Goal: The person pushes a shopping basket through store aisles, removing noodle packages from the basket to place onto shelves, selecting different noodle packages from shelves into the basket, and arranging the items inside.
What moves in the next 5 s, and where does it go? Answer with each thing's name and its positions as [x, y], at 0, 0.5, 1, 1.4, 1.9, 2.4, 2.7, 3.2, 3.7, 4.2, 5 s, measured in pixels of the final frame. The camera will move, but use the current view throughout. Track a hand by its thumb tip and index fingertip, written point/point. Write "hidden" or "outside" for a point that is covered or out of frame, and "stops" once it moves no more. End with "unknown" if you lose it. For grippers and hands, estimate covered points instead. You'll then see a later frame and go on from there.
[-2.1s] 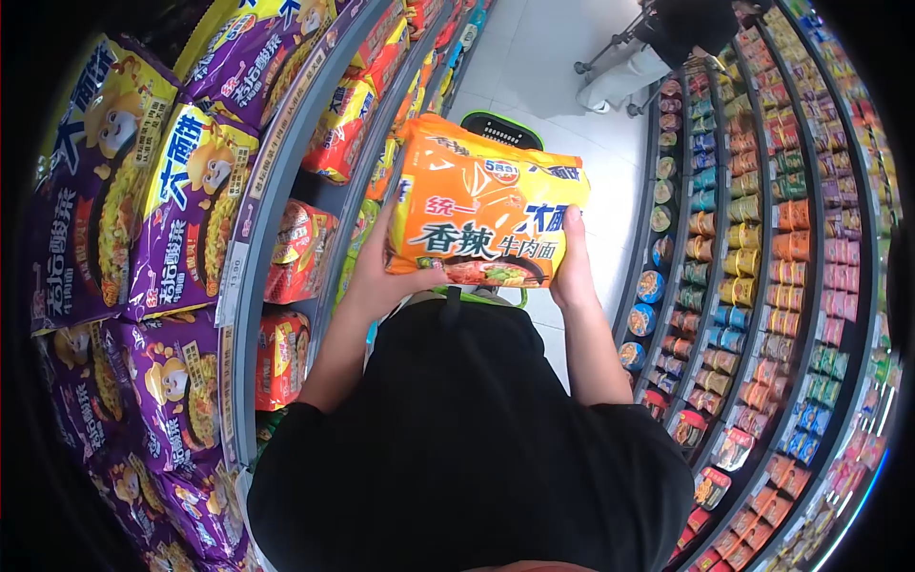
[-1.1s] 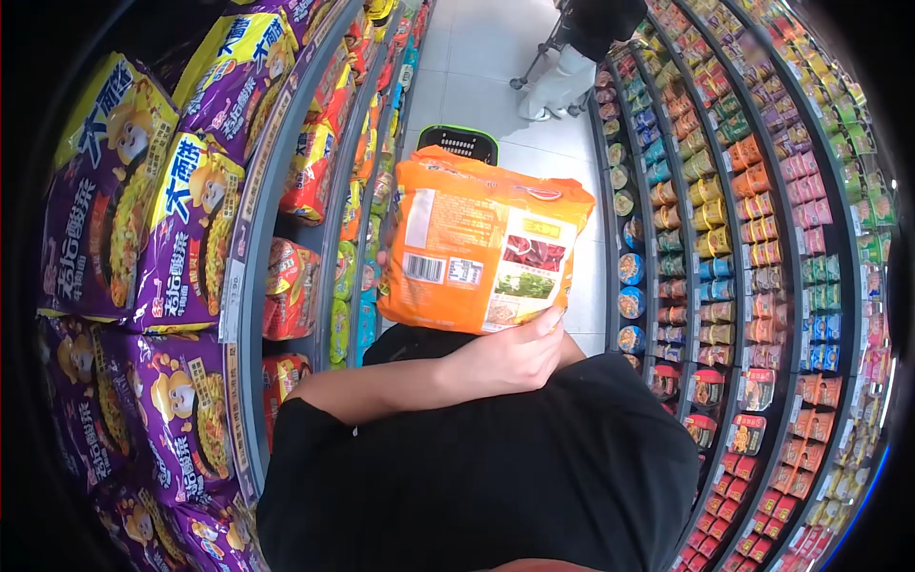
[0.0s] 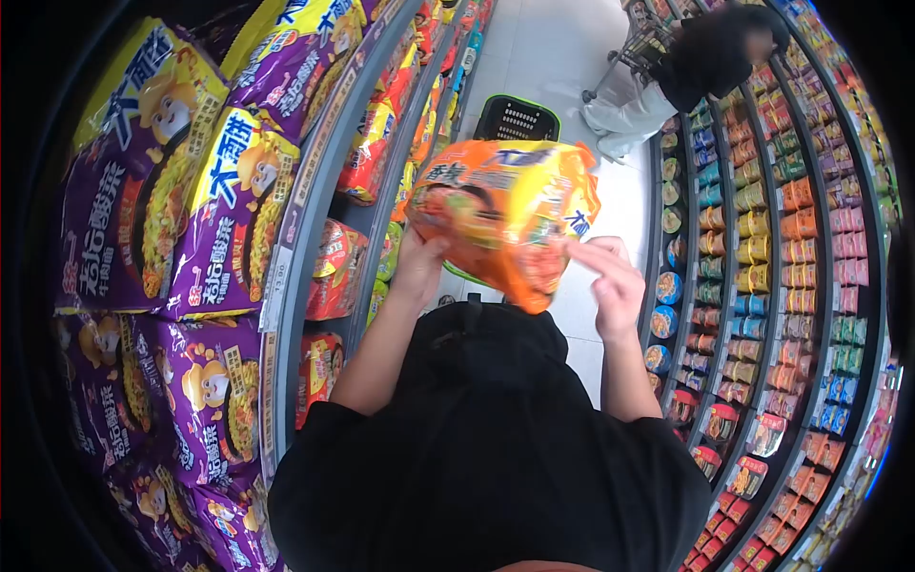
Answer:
orange noodle multipack: [503, 217] [491, 219] [576, 193] [545, 162] [512, 159] [536, 28] stops
black shopping basket with green handle: [515, 126] [515, 126] [512, 124] [516, 120] [520, 120] [553, 71] [554, 44] outside outside outside outside
left hand: [447, 238]/[442, 203] [465, 215]/[514, 201] [484, 280]/[488, 253] [476, 276]/[474, 274] [485, 261]/[485, 263] [516, 206]/[502, 200] [528, 149]/[513, 139] [535, 70]/[513, 75] [543, 20]/[529, 22] outside outside
right hand: [606, 268]/[589, 234] [568, 238]/[573, 208] [592, 200]/[596, 196] [561, 159]/[562, 158] [514, 174]/[515, 177] [553, 194]/[552, 197] [549, 142]/[554, 143] [559, 77]/[566, 85] [565, 25]/[572, 34] [559, 4]/[565, 13] outside

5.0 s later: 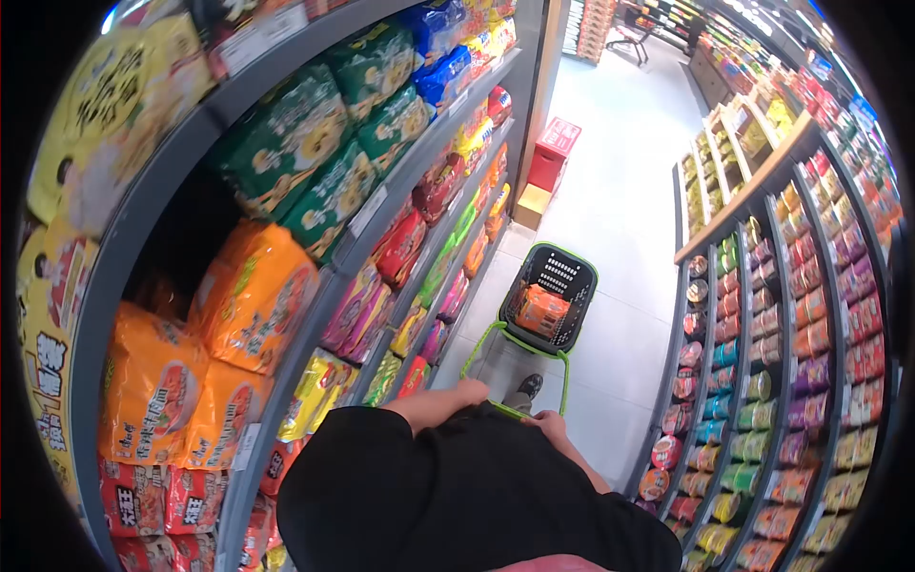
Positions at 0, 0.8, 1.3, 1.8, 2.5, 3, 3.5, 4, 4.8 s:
black shopping basket with green handle: [548, 300] [576, 210] [579, 190] [591, 189] [598, 190] [598, 189] [637, 124] stops
blue noodle multipack: [433, 27] [433, 27] [433, 27] [433, 27] [435, 24] [445, 22] [552, 43] [627, 120] [632, 132]
left hand: [486, 404]/[478, 397] [561, 268]/[553, 269] [569, 230]/[568, 232] [503, 46]/[501, 11] [452, 44]/outside [460, 42]/[487, 1] [575, 73]/[591, 43] [636, 145]/[651, 117] [614, 118]/[609, 121]
right hand: [522, 420]/[535, 422] [583, 276]/[590, 281] [591, 247]/[596, 250] [593, 225]/[596, 234] [592, 223]/[591, 235] [591, 224]/[592, 235] [625, 131]/[616, 103] [652, 145]/[650, 123] [667, 142]/[653, 149]

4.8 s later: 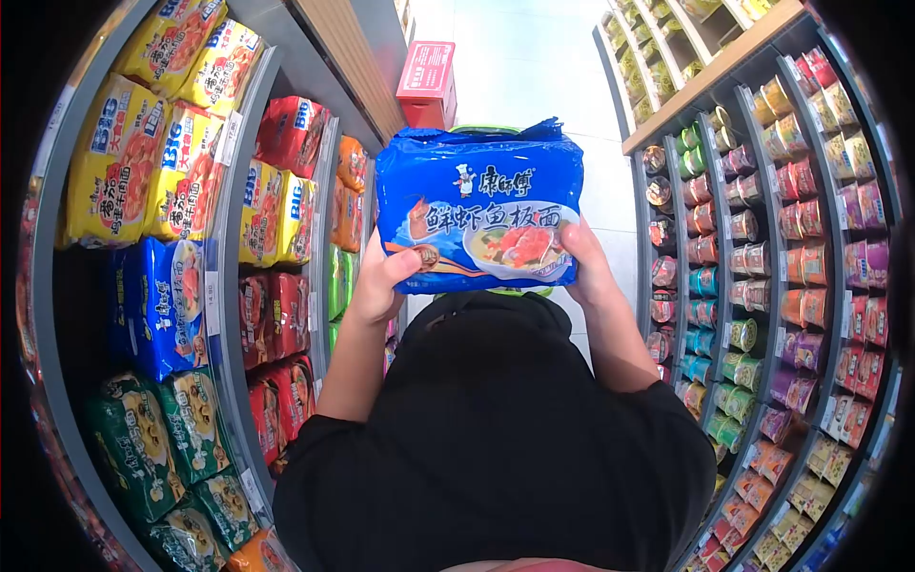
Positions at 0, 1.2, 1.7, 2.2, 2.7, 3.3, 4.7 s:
black shopping basket with green handle: [483, 132] [483, 132] [483, 132] [483, 132] [483, 132] [471, 120] [483, 90]
blue noodle multipack: [479, 210] [560, 260] [557, 261] [516, 214] [437, 212] [433, 230] [491, 7]
left hand: [413, 254]/[424, 199] [603, 361]/[630, 338] [599, 359]/[624, 340] [495, 297]/[454, 196] [347, 255]/[394, 199] [455, 252]/[475, 256] [457, 226]/[449, 222]
right hand: [565, 229]/[543, 186] [539, 211]/[490, 209] [542, 219]/[494, 217] [601, 206]/[567, 200] [572, 231]/[567, 195] [488, 238]/[489, 221] [498, 224]/[512, 229]

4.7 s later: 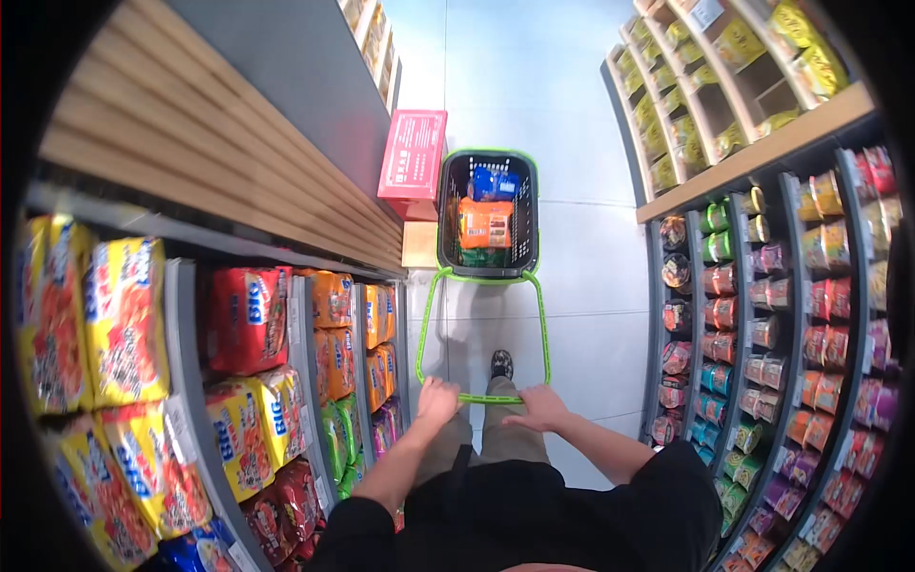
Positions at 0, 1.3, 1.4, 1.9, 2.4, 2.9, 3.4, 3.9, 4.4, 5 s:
orange noodle multipack: [485, 223] [485, 223] [485, 223] [485, 223] [485, 223] [485, 223] [485, 223] [479, 27] [474, 33] [474, 33]
black shopping basket with green handle: [488, 216] [509, 81] [502, 67] [491, 11] outside outside outside outside [477, 21] [478, 45]
yellow and red packet: hidden hidden hidden hidden hidden hidden hidden hidden [476, 30] [472, 50]
left hand: [460, 402]/[452, 397] [496, 227]/[485, 226] [500, 202]/[489, 202] [497, 110]/[486, 113] [487, 40]/[476, 43] outside/[459, 2] outside outside outside outside
right hand: [507, 413]/[522, 406] [552, 219]/[559, 221] [552, 194]/[561, 197] [549, 113]/[553, 117] [526, 47]/[528, 51] [500, 8]/[505, 13] outside [495, 22]/[498, 28] [488, 31]/[487, 35] [489, 52]/[490, 55]

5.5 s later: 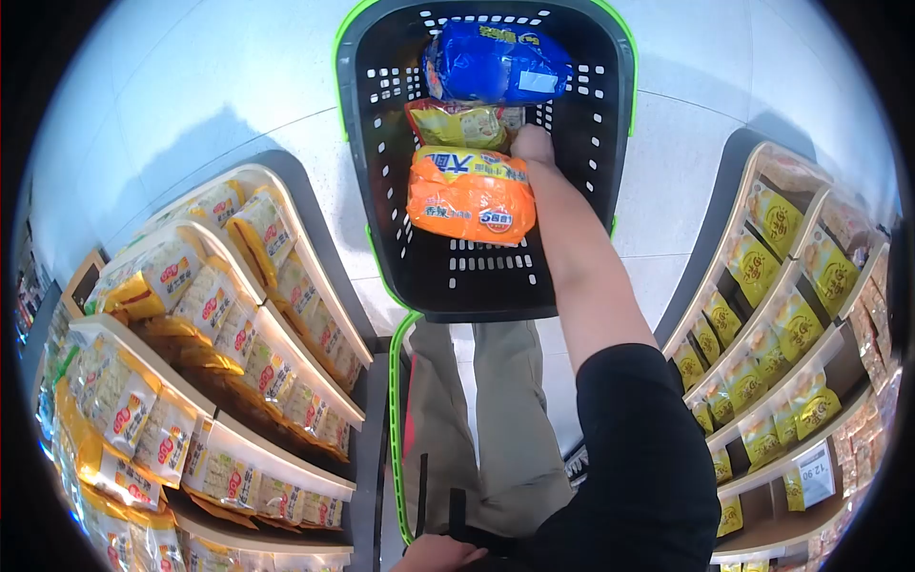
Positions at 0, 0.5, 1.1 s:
black shopping basket with green handle: [483, 157] [500, 229] [482, 168]
yellow and red packet: [463, 124] [483, 170] [477, 147]
left hand: [486, 552]/[466, 560] outside [481, 561]/[459, 565]
right hand: [518, 143]/[523, 139] [530, 184]/[530, 181] [518, 159]/[524, 154]

